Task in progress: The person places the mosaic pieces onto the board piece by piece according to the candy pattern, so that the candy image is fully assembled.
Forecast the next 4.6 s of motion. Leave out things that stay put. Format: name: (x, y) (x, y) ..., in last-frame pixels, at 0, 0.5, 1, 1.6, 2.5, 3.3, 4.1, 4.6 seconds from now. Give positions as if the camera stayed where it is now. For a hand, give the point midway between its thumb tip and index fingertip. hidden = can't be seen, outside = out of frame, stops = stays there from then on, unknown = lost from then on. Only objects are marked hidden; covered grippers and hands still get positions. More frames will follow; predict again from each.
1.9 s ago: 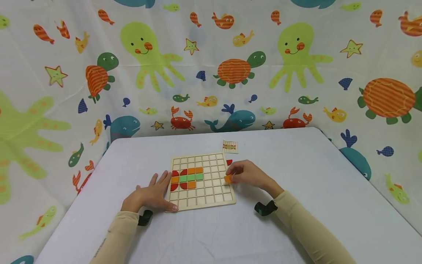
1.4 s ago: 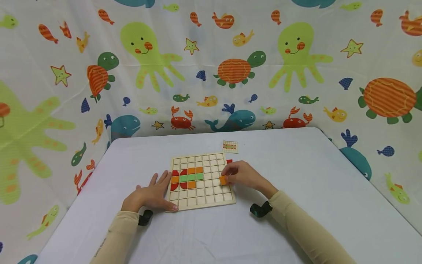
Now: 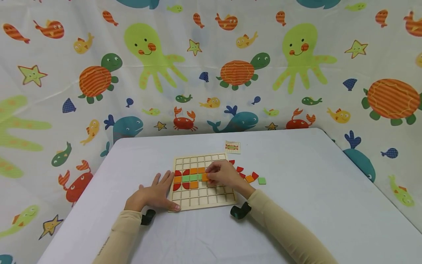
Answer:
right hand: (201, 176) (199, 179) (199, 181) (198, 181) (201, 175) (226, 161) (227, 164) (227, 165)

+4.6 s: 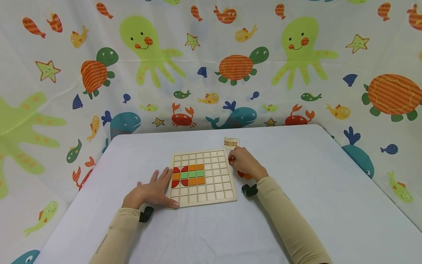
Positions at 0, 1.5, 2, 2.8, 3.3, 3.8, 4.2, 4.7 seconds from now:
red quarter-circle tile: (231, 158) (220, 154) (214, 157) (209, 161) (207, 165) stops
right hand: (226, 163) (216, 156) (211, 156) (206, 160) (204, 164) (203, 164) (204, 166) (206, 163)

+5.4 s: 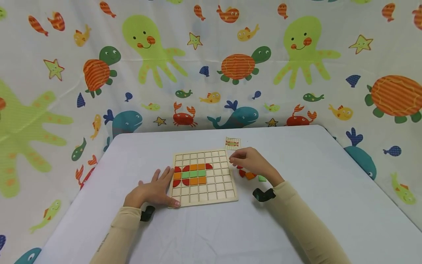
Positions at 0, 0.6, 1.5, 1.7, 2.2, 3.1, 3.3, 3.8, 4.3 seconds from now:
green square tile: (262, 178) (262, 178) (262, 177) (261, 176) (259, 172) (243, 166) (241, 166) (234, 164) (223, 163)
right hand: (226, 161) (250, 172) (258, 180) (257, 177) (254, 170) (241, 165) (240, 165) (232, 163) (220, 162)

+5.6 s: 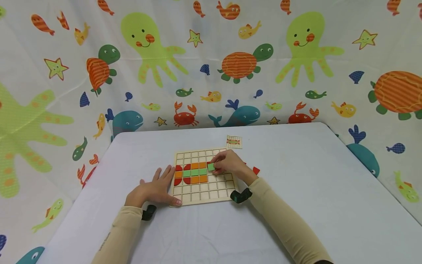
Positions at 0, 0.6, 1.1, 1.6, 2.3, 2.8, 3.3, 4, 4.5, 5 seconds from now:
right hand: (208, 165) (207, 167) (207, 168) (207, 168) (212, 162) (224, 154) (232, 156) (208, 166) (209, 168) (223, 156)

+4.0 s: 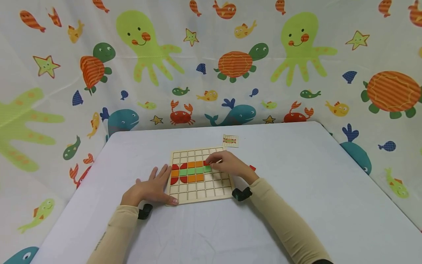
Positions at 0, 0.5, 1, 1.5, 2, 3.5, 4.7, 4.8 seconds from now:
red quarter-circle tile: (238, 163) (238, 163) (238, 163) (237, 163) (236, 162) (220, 163) (208, 176) (208, 176)
right hand: (204, 165) (205, 166) (219, 155) (234, 163) (234, 162) (217, 163) (206, 174) (206, 174)

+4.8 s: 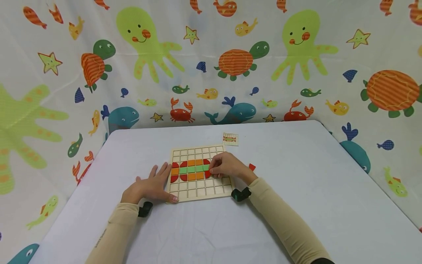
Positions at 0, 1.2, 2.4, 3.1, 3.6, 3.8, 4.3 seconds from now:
right hand: (206, 172) (205, 172) (203, 170) (205, 170) (206, 169) (212, 161) (230, 158)

